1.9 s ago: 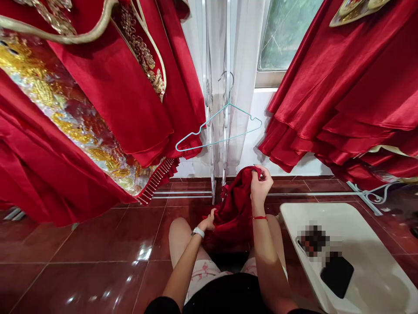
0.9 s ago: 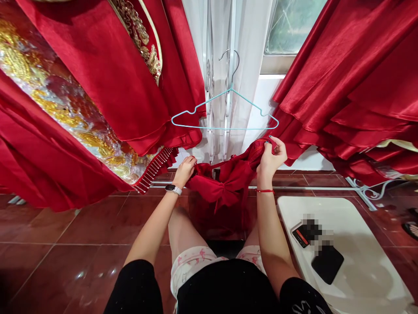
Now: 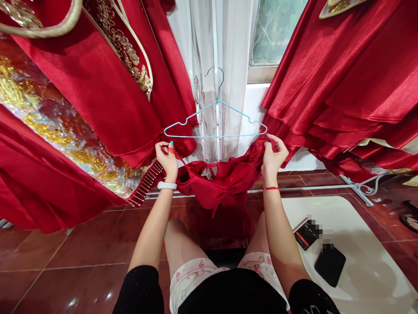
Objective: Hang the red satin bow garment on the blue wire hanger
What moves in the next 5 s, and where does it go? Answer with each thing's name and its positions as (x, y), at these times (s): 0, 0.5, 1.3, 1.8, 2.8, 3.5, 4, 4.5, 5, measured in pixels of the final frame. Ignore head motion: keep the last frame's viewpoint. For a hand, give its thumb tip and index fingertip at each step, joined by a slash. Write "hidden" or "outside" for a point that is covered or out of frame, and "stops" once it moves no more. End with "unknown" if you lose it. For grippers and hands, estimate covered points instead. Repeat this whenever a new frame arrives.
red satin bow garment: (222, 188) (224, 187) (221, 192) (213, 192) (217, 185) (219, 186) (227, 179) (226, 178) (222, 181)
left hand: (172, 145)/(172, 147) (174, 146)/(161, 135) (167, 144)/(156, 131) (166, 145)/(146, 127) (180, 133)/(173, 121) (190, 131)/(192, 133) stops
right hand: (267, 144)/(266, 137) (265, 146)/(263, 139) (258, 167)/(259, 168) (263, 149)/(265, 153) (276, 119)/(264, 136) (272, 122)/(264, 136) (280, 126)/(284, 122) (265, 120)/(269, 116) (250, 123)/(256, 121)

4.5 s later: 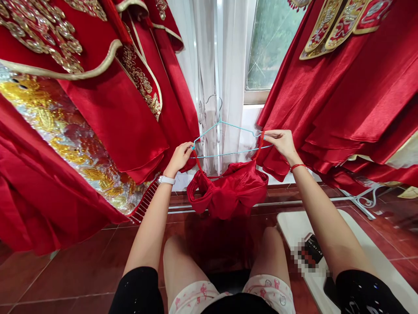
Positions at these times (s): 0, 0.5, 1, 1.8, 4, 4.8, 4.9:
red satin bow garment: (228, 192) (223, 195) (225, 196) (224, 199) (220, 193) stops
left hand: (194, 148)/(196, 150) (194, 149)/(197, 151) (193, 185)/(194, 180) (182, 177)/(179, 178) (193, 151)/(194, 145) stops
right hand: (261, 138)/(265, 135) (249, 141)/(254, 139) (256, 144)/(254, 144) (256, 139)/(257, 137) (261, 137)/(268, 140) unknown

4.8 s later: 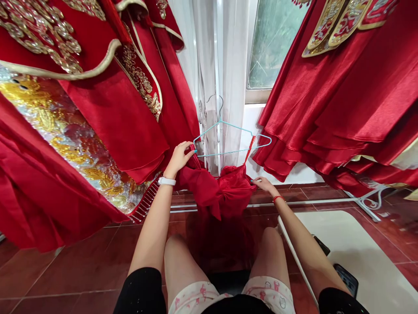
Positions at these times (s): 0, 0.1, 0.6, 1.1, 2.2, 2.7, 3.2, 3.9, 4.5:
red satin bow garment: (219, 194) (219, 194) (225, 189) (227, 188) (225, 188) stops
left hand: (195, 151)/(196, 147) (195, 151)/(196, 147) (195, 151)/(196, 148) (195, 151)/(197, 148) (195, 151)/(194, 143) (186, 171)/(186, 167) (173, 155)/(174, 151) (206, 152)/(199, 139) (189, 145)/(186, 138)

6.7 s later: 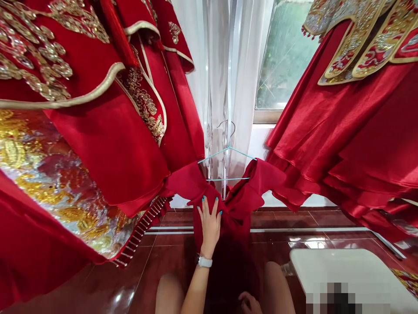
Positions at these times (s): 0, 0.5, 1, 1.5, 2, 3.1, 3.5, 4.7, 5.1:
red satin bow garment: (223, 209) (224, 219) (224, 219) (224, 219) (226, 210) (224, 203) (223, 229) (224, 242) (225, 241)
left hand: (217, 211)/(217, 198) (221, 270)/(216, 245) (206, 270)/(210, 257) (200, 173)/(189, 158) (189, 171)/(191, 161) (167, 176)/(171, 170) (174, 199)/(177, 195) (185, 213)/(185, 212) (176, 222)/(182, 223)

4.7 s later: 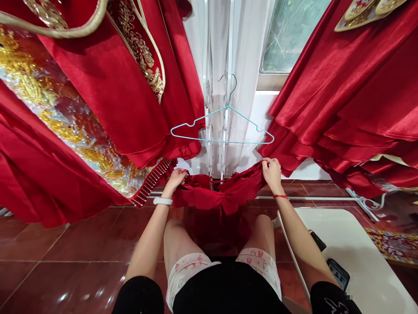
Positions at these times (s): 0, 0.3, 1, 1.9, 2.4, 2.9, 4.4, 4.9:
red satin bow garment: (221, 199) (222, 198) (234, 203) (223, 197) (231, 200) (224, 196) (220, 184) (223, 186)
left hand: (187, 173)/(187, 173) (179, 181)/(184, 182) (220, 222)/(217, 219) (190, 174)/(188, 177) (208, 198)/(209, 200) (184, 161)/(189, 158) unknown
right hand: (265, 162)/(260, 160) (261, 162)/(260, 168) (249, 150)/(247, 156) (258, 131)/(258, 141) (257, 131)/(256, 140) (265, 126)/(264, 134) (276, 139)/(274, 142) (270, 140)/(270, 143)

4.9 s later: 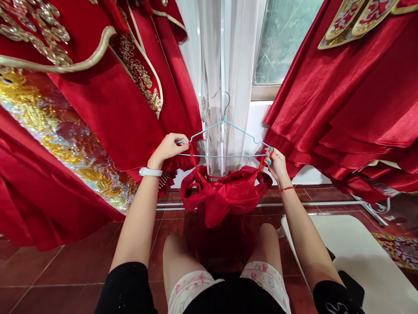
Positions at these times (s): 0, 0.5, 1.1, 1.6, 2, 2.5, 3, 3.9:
red satin bow garment: (223, 197) (226, 198) (231, 194) (226, 196) (226, 197) stops
left hand: (191, 148)/(190, 149) (192, 146)/(192, 148) (194, 148)/(195, 150) (200, 151)/(201, 151) (198, 149)/(198, 151) (193, 155)/(190, 142) (190, 204)/(193, 201) (170, 181)/(174, 168)
right hand: (267, 149)/(267, 152) (271, 146)/(270, 151) (268, 137)/(268, 135) unknown

